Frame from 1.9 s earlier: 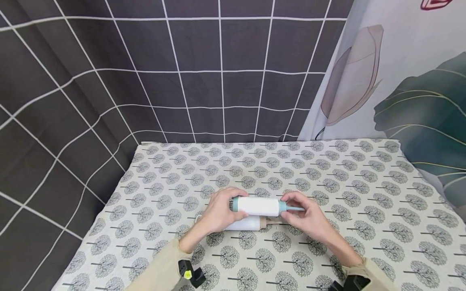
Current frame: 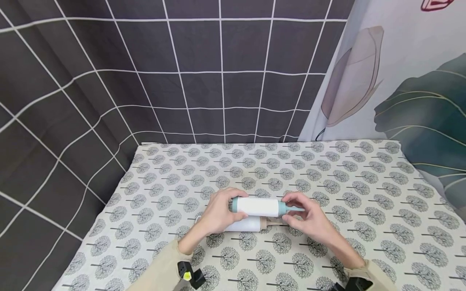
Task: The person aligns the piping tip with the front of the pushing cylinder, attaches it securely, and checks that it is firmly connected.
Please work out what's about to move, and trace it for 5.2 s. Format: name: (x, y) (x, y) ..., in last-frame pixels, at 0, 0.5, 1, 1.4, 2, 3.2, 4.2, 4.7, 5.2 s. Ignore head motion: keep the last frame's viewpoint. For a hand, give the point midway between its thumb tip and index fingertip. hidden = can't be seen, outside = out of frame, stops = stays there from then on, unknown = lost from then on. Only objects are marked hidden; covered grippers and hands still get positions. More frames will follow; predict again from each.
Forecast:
teal piping tip: (287, 209) (287, 209) (286, 210) (287, 210) (287, 209) (286, 204) (279, 201) (278, 204) (277, 205)
right hand: (286, 211) (285, 211) (286, 211) (285, 209) (285, 212) (283, 207) (296, 199) stops

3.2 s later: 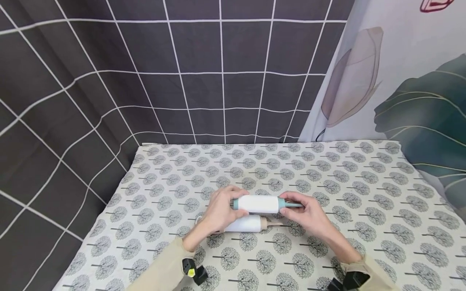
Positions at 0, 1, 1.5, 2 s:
teal piping tip: (286, 205) (279, 201) (278, 204) (277, 205)
right hand: (283, 207) (296, 199) stops

